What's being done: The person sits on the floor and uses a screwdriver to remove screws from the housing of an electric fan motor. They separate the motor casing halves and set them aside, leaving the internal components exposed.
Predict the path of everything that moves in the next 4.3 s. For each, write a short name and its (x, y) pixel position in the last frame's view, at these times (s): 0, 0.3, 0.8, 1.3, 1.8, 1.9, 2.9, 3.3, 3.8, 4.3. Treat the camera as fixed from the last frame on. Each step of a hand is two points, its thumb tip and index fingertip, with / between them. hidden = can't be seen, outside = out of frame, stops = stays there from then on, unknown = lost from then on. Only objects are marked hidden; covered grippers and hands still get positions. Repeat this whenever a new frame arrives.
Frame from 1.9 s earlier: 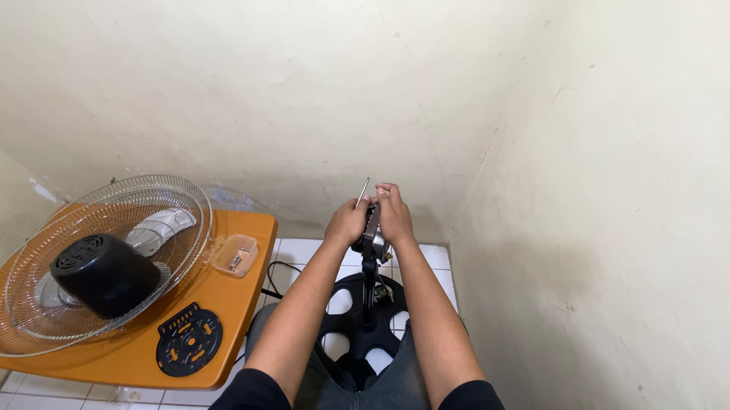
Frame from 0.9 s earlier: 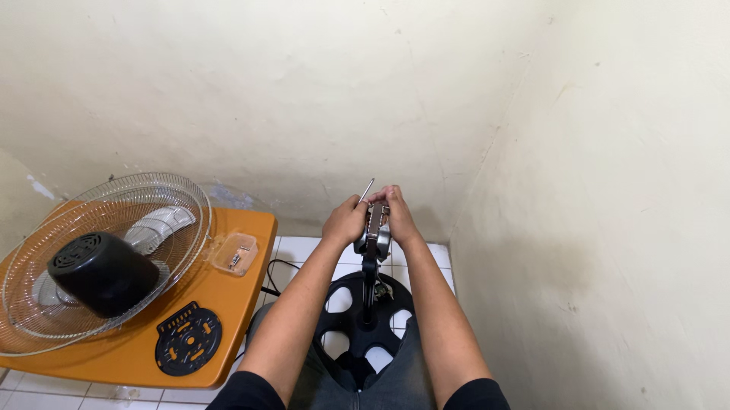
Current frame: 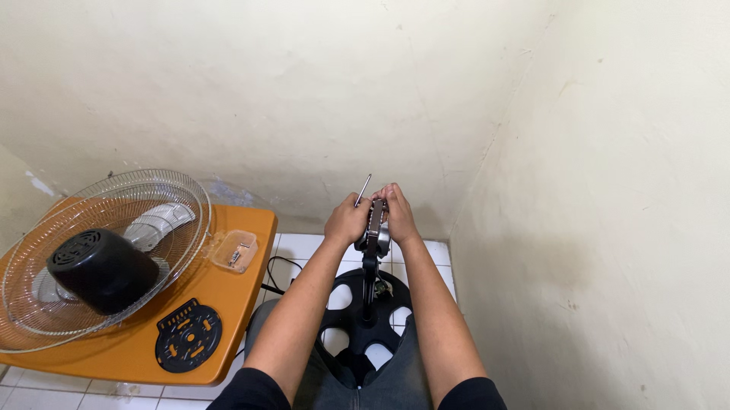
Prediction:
screwdriver with red and black handle: (358, 199) (357, 199) (361, 197) (357, 200) (358, 201) (359, 200) (361, 200) (360, 199) (363, 198) (336, 199)
left hand: (367, 198)/(362, 204) (367, 198)/(364, 205) (365, 198)/(366, 208) (365, 198)/(364, 205) (362, 200)/(362, 209) (362, 199)/(364, 209) (362, 199)/(367, 206) (361, 200)/(368, 207) (363, 199)/(367, 210) (345, 194)/(345, 200)

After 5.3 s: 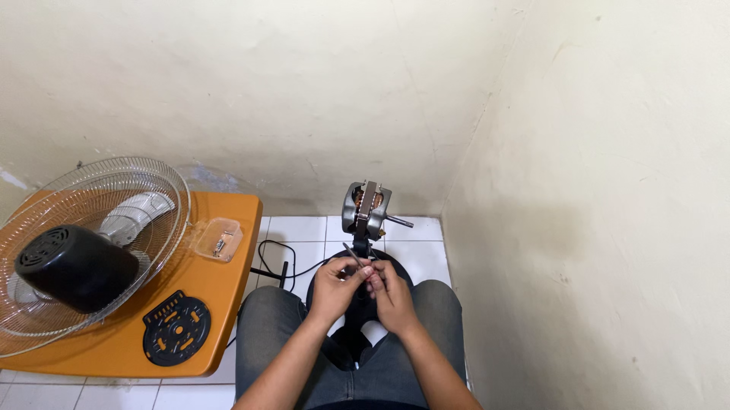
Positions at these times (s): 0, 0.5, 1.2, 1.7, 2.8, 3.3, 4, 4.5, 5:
screwdriver with red and black handle: (360, 263) (405, 265) (410, 242) (409, 240) (410, 239) stops
left hand: (369, 270)/(369, 264) (363, 229)/(371, 206) (367, 224)/(380, 193) stops
right hand: (370, 273)/(367, 267) (406, 269)/(403, 257) (409, 252)/(407, 241) (406, 248)/(403, 236) (409, 248)/(404, 237) (409, 247)/(404, 236) (409, 246)/(404, 235) (424, 243)/(426, 230) (426, 243)/(427, 230)

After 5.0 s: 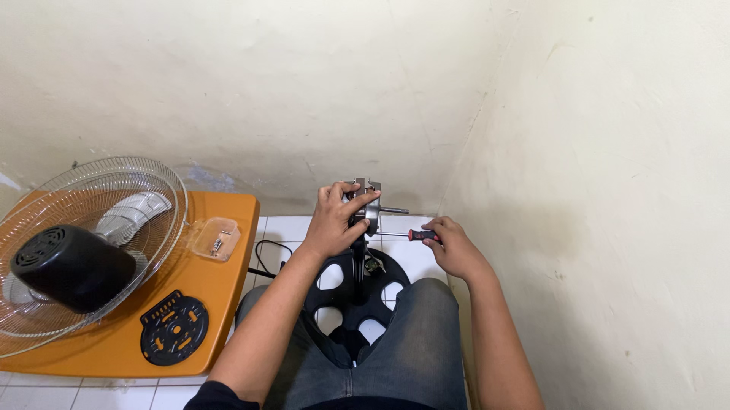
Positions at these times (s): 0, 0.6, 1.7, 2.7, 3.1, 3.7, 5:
left hand: (365, 223)/(376, 193) (364, 223)/(375, 193) (327, 221)/(328, 211) (345, 231)/(350, 232) stops

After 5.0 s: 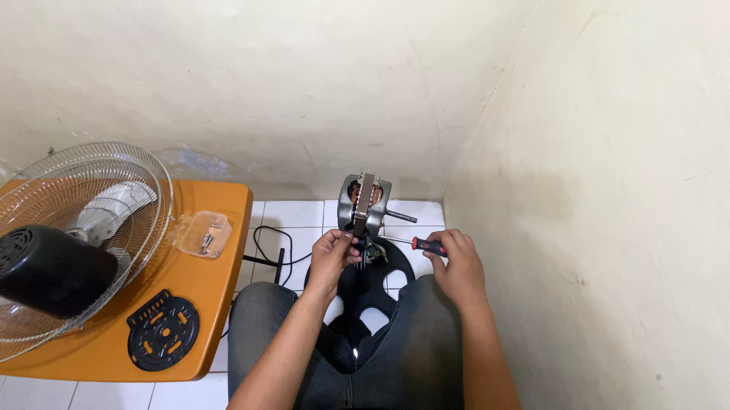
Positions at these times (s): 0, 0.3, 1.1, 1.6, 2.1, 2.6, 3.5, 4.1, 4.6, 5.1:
screwdriver with red and black handle: (414, 243) (414, 244) (414, 244) (415, 245) (415, 244) (415, 245) (415, 245) (414, 251) (421, 264) (398, 282)
left hand: (348, 233)/(350, 238) (348, 234)/(351, 235) (347, 232)/(351, 236) (349, 232)/(353, 233) (349, 232)/(352, 236) (349, 232)/(354, 235) (346, 233)/(352, 235) (343, 233)/(350, 235) (337, 234)/(344, 236) (329, 236)/(336, 238)
right hand: (426, 253)/(432, 241) (424, 251)/(428, 236) (426, 254)/(429, 242) (423, 256)/(428, 242) (424, 256)/(430, 235) (425, 257)/(430, 234) (424, 255)/(428, 243) (423, 262)/(422, 246) (429, 276)/(429, 259) (397, 293)/(402, 283)

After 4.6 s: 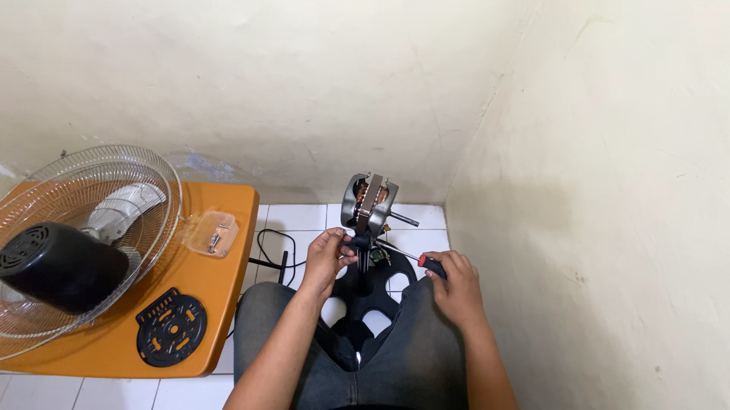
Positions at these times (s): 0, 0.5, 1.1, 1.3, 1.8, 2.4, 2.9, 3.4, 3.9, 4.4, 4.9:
screwdriver with red and black handle: (421, 261) (399, 278) (338, 273) (316, 259) (258, 264) (231, 259) (236, 248) (243, 243) (272, 217) (314, 222) (336, 211)
left hand: (340, 232)/(347, 234) (332, 234)/(339, 236) (300, 235)/(307, 237) (276, 238)/(284, 239) (234, 249)/(241, 248) (206, 247)/(211, 244) (210, 238)/(210, 238) (214, 230)/(215, 230) (265, 230)/(271, 227) (316, 225)/(324, 225) (350, 208)/(351, 188)
right hand: (429, 273)/(429, 256) (398, 288)/(403, 279) (323, 282)/(330, 275) (305, 268)/(298, 248) (252, 276)/(233, 248) (229, 272)/(209, 245) (232, 261)/(220, 234) (237, 246)/(230, 240) (274, 223)/(265, 219) (322, 231)/(328, 208) (382, 208)/(374, 191)

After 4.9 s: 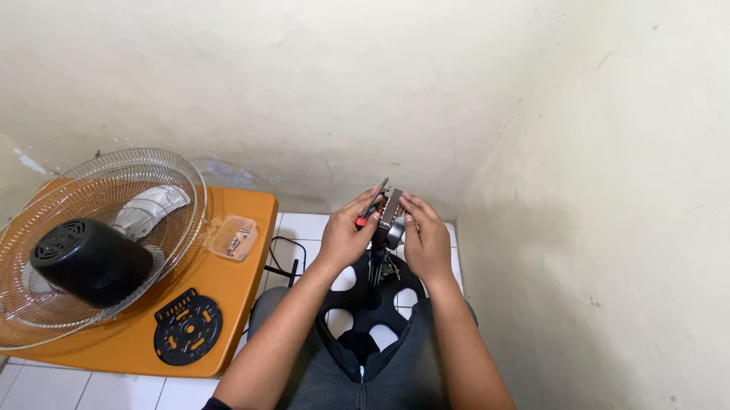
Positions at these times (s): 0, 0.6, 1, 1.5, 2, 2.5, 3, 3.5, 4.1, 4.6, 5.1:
screwdriver with red and black handle: (364, 216) (366, 228) stops
left hand: (377, 214)/(380, 195) (373, 229)/(389, 202) (386, 238)/(392, 210) stops
right hand: (409, 216)/(402, 199) (408, 214)/(397, 191) (406, 214)/(398, 192) (402, 252)/(408, 251) (392, 246)/(388, 245) stops

